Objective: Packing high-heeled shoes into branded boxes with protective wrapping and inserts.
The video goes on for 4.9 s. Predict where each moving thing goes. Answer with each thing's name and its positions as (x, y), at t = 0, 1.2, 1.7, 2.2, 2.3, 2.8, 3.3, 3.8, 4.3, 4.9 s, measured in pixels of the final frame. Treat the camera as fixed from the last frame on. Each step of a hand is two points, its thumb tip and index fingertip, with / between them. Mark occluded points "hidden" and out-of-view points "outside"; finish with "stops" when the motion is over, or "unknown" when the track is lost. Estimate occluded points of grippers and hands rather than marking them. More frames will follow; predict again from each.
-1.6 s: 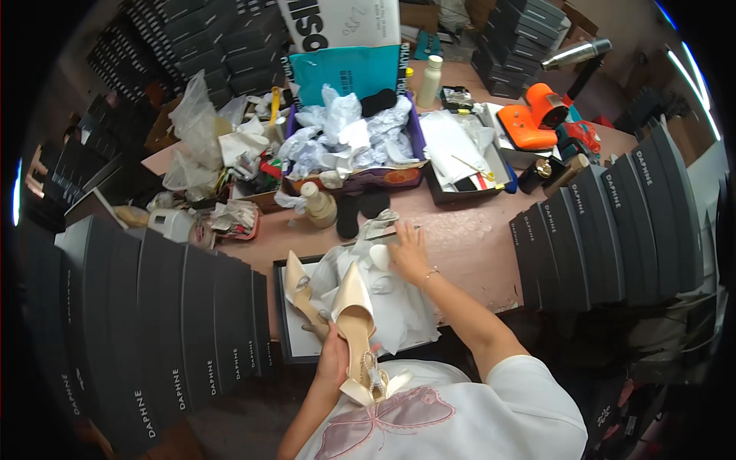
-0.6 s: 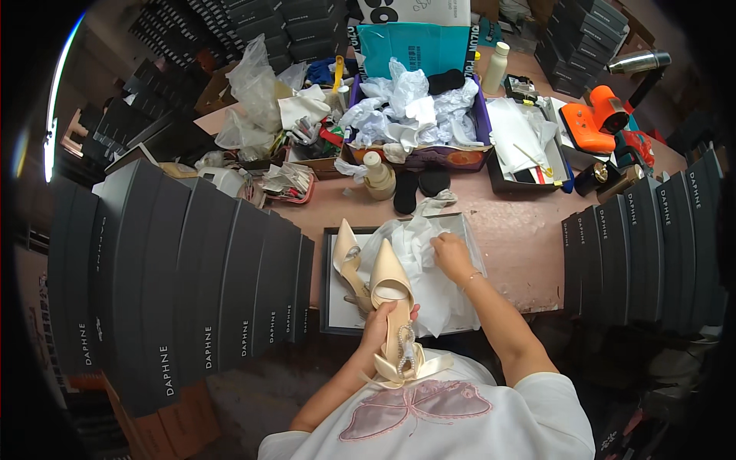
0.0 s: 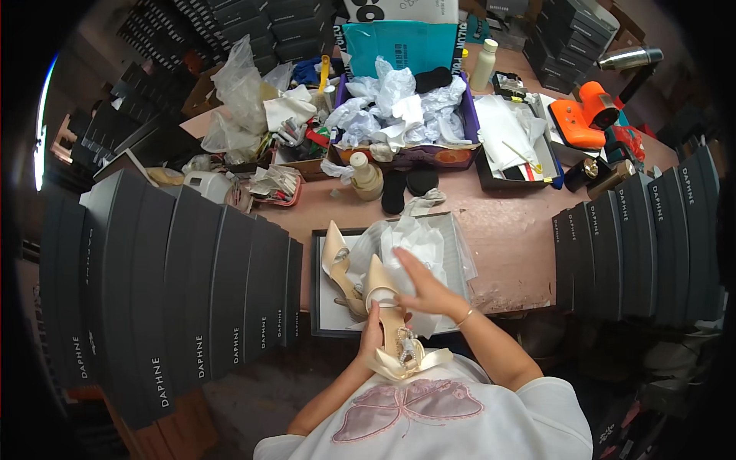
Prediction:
cream high-heeled shoe with bow: (389, 315) (401, 293) (435, 282) (418, 273) (416, 267) (440, 255) (411, 259) (415, 279) (410, 271) (401, 288)
cream high-heeled shoe with bow: (339, 269) (339, 269) (339, 269) (343, 271) (340, 269) (323, 262) (361, 268) (366, 293) (351, 275) (333, 252)
left hand: (374, 299)/(398, 302) (395, 272)/(418, 263) (401, 277)/(398, 250) (343, 292)/(356, 279) (341, 292)/(353, 278) (339, 291)/(345, 278) (373, 306)/(378, 301) (366, 295)/(384, 298) (363, 284)/(356, 275) (391, 303)/(384, 256)
right hand: (400, 291)/(396, 252) (416, 290)/(435, 234) (434, 299)/(445, 268) (437, 289)/(424, 276) (430, 285)/(419, 274) (441, 279)/(438, 263) (415, 296)/(414, 295) (428, 278)/(405, 286) (422, 294)/(425, 307) (416, 312)/(412, 318)

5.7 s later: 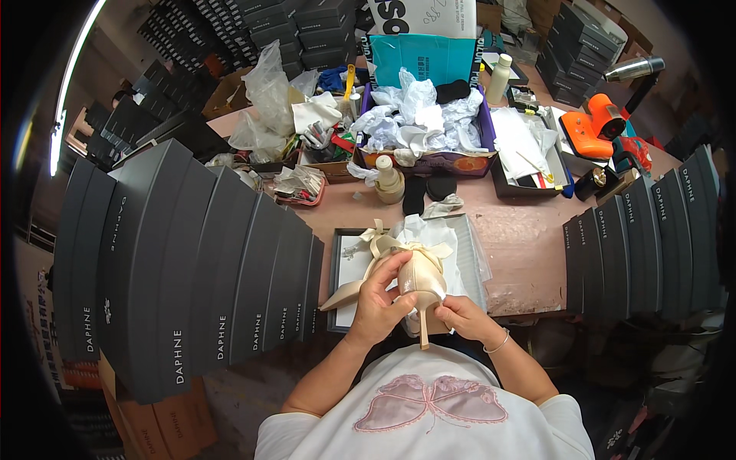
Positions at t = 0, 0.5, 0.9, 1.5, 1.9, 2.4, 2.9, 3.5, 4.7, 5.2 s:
cream high-heeled shoe with bow: (422, 285) (418, 288) (367, 300) (404, 316) (403, 301) (391, 293) (380, 288) (380, 290) (385, 310) (397, 313)
small off-white cleaning cloth: (443, 206) (443, 206) (443, 206) (438, 214) (467, 198) (445, 227) (399, 173) (392, 179) (420, 304) (385, 308)
left hand: (416, 296)/(410, 255) (410, 311)/(403, 256) (385, 300)/(375, 250) (420, 320)/(417, 284) (422, 311)/(412, 268) (409, 313)/(392, 260) (398, 302)/(381, 258) (402, 298)/(381, 260) (404, 329)/(389, 284) (408, 340)/(405, 288)
right hand: (435, 310)/(427, 313) (427, 312)/(426, 321) (371, 317)/(363, 331) (460, 213)/(459, 205) (475, 205)/(484, 201) (450, 194)/(449, 198) (396, 167)/(391, 158) (390, 179)/(390, 163) (441, 320)/(432, 306) (412, 338)/(395, 320)

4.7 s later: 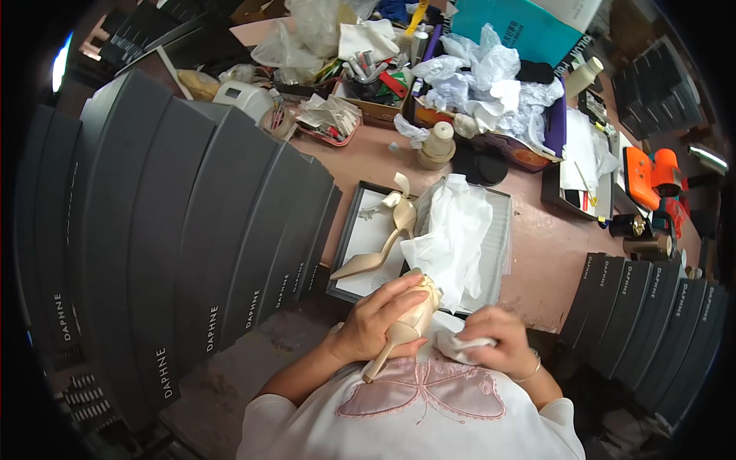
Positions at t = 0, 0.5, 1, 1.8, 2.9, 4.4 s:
cream high-heeled shoe with bow: (409, 320) (421, 325) (421, 329) (420, 331) (416, 332) hidden
small off-white cleaning cloth: (460, 345) (434, 355) (430, 362) (428, 369) (418, 374) (418, 382)
left hand: (423, 342)/(424, 295) (423, 353)/(440, 305) (424, 357)/(439, 310) (423, 356)/(437, 312) (419, 356)/(432, 312) unknown
right hand: (465, 347)/(463, 332) (431, 361)/(423, 344) (428, 364)/(422, 347) (425, 368)/(419, 352) stops

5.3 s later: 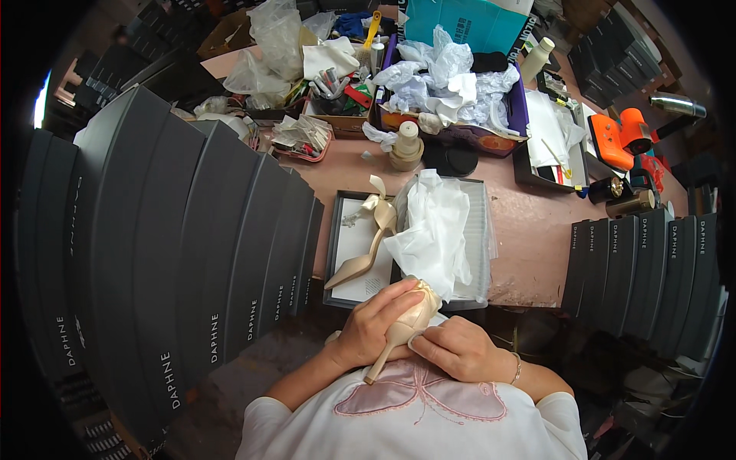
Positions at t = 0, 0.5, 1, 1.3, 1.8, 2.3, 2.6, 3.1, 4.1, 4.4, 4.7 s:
cream high-heeled shoe with bow: (409, 320) (409, 320) (404, 316) (388, 298) (391, 299) (393, 300) (396, 300) (391, 296) (406, 314) (403, 331) (396, 331)
small off-white cleaning cloth: (414, 342) (414, 342) (415, 339) (423, 330) (400, 328) (402, 328) (406, 323) (408, 320) (451, 330) (457, 339) (428, 342)
left hand: (420, 344)/(420, 295) (418, 344)/(420, 296) (418, 336)/(415, 290) (416, 314)/(388, 268) (412, 312)/(386, 270) (416, 317)/(391, 274) (419, 320)/(395, 274) (415, 313)/(387, 268) (397, 354)/(428, 302) (396, 366)/(417, 329) (385, 361)/(401, 323)
right hand: (428, 355)/(414, 338) (427, 354)/(415, 337) (429, 352)/(415, 336) (430, 346)/(418, 335) (417, 341)/(400, 323) (418, 345)/(403, 326) (420, 344)/(405, 323) (423, 338)/(409, 323) (457, 336)/(446, 332) (453, 346)/(446, 335) (425, 356)/(422, 346)

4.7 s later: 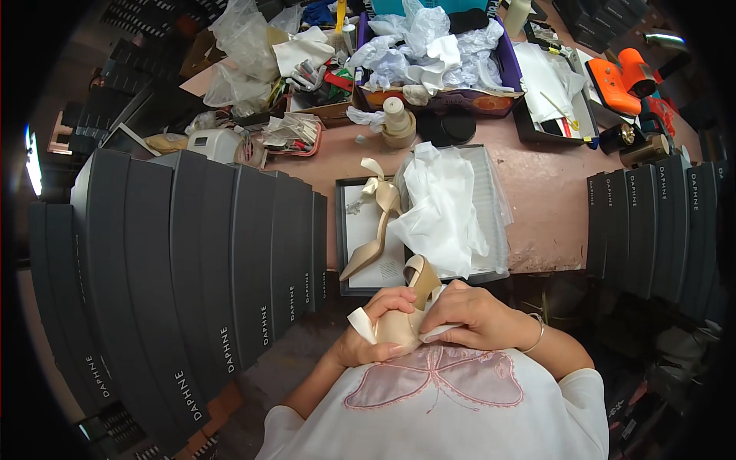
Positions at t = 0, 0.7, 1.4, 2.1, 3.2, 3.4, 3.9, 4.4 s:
cream high-heeled shoe with bow: (405, 320) (406, 322) (398, 322) (395, 324) (391, 332) (395, 317) (388, 312) (408, 328)
small off-white cleaning cloth: (437, 330) (448, 310) (425, 334) (423, 333) (395, 315) (471, 258) (498, 126) (506, 125)
left hand: (396, 353)/(411, 311) (389, 341)/(407, 311) (383, 336)/(397, 317) (379, 329)/(393, 317) (375, 324)/(388, 319) (383, 346)/(392, 315) (373, 348)/(372, 318) (354, 337)/(386, 269)
right hand: (435, 345)/(430, 335) (434, 321)/(437, 307) (422, 348)/(416, 332) (415, 336)/(413, 321) (398, 328)/(400, 316) (477, 225)/(480, 219) (504, 143)/(508, 131) (451, 326)/(415, 281)

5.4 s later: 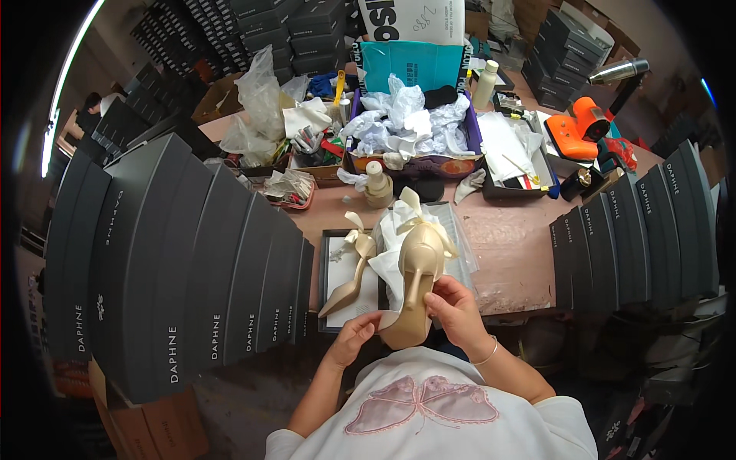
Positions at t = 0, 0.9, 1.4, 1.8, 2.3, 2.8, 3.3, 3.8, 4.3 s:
cream high-heeled shoe with bow: (416, 279) (415, 281) (517, 296) (550, 281) (534, 300) (479, 291) (486, 285) (487, 297) (504, 312)
white translucent shoe bag: (397, 242) (397, 242) (416, 254) (454, 224) (481, 236) (477, 274) (490, 270) (503, 285) (520, 300)
left hand: (366, 324)/(387, 310) (401, 250)/(435, 257) (396, 218)/(389, 206) (433, 204)/(424, 214) (442, 234)/(461, 207) (480, 346)/(504, 331) (475, 313)/(499, 292) (456, 293)/(469, 259) (484, 307)/(505, 274)
right hand: (429, 296)/(423, 285) (487, 298)/(485, 265) (511, 338)/(508, 302) (569, 307)/(534, 286) (580, 335)/(521, 311) (464, 301)/(460, 273) (490, 290)/(483, 276) (507, 329)/(517, 318) (523, 333)/(524, 326)

